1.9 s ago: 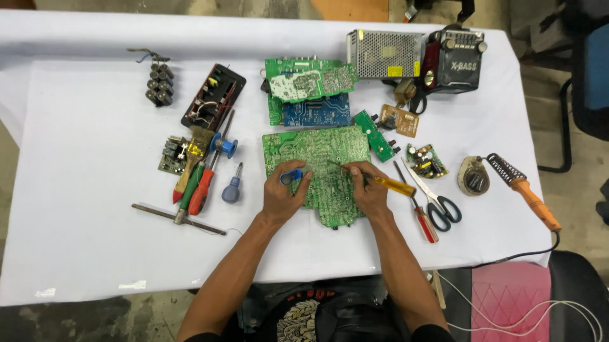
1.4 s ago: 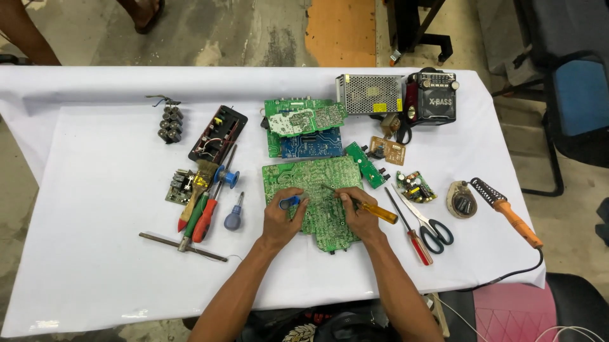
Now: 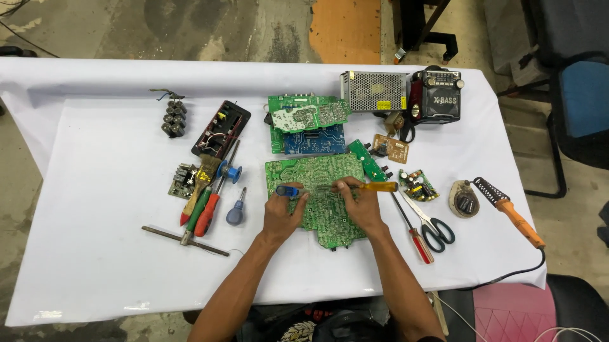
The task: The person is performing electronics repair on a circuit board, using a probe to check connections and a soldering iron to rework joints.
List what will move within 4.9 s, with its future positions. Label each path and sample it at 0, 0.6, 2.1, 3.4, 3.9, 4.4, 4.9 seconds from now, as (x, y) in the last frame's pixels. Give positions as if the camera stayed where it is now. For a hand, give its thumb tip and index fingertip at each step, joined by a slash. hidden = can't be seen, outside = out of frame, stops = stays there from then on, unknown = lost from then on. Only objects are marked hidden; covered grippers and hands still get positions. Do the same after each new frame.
blue-handled screwdriver: (288, 192) (284, 176) (290, 189) (290, 191) (290, 191) (289, 191) (283, 183)
yellow-handled screwdriver: (367, 186) (354, 186) (369, 186) (364, 187) (365, 187) (368, 187) (380, 183)
left hand: (306, 194)/(303, 188) (299, 178)/(297, 170) (309, 182)/(307, 175) stops
right hand: (339, 181)/(331, 186) (331, 175)/(322, 176) (344, 172)/(333, 175) (340, 177)/(332, 179) (343, 175)/(332, 178) (345, 173)/(334, 176) (360, 169)/(348, 169)

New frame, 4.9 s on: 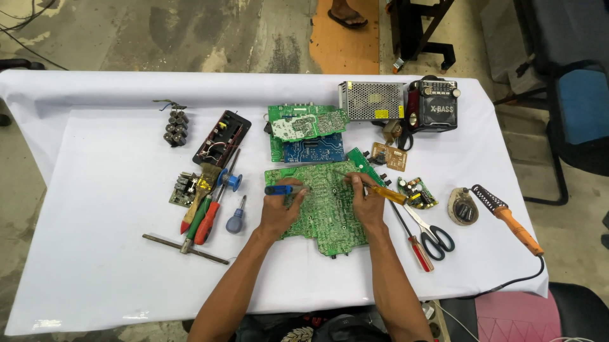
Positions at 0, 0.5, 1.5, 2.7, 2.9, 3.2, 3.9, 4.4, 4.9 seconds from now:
blue-handled screwdriver: (281, 190) (277, 177) (278, 178) (285, 185) (287, 186) (291, 190) stops
yellow-handled screwdriver: (377, 189) (377, 171) (369, 186) (368, 187) (370, 187) (367, 190) (360, 193) (364, 190) (360, 193)
left hand: (305, 189)/(301, 182) (301, 176)/(299, 169) (303, 178)/(301, 171) (304, 179)/(302, 173) (306, 179)/(303, 173) (307, 180)/(305, 174) (311, 186)/(309, 177) (311, 185)/(311, 175) (308, 183)/(309, 172)
right hand: (356, 176)/(345, 176) (349, 166)/(339, 169) (345, 174)/(337, 175) (346, 173)/(338, 174) (347, 174)/(339, 175) (343, 174)/(336, 176) (337, 178)/(331, 178) (340, 177)/(334, 178) (336, 179)/(330, 177)

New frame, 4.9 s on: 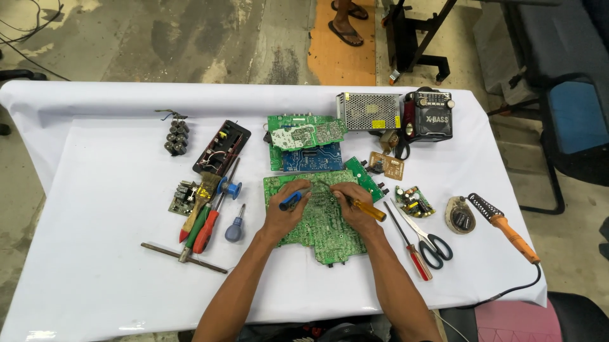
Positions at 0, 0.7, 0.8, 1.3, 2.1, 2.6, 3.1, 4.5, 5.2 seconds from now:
blue-handled screwdriver: (292, 199) (295, 203) (294, 206) (294, 204) (298, 208) (301, 210) (300, 207) (291, 200) (294, 199)
left hand: (308, 193)/(309, 182) (310, 195)/(310, 185) (309, 194)/(309, 184) (311, 196)/(313, 187) (313, 196)/(314, 187) (318, 201)/(320, 193) (316, 199)/(318, 191) (308, 195)/(306, 190) (309, 194)/(307, 190)

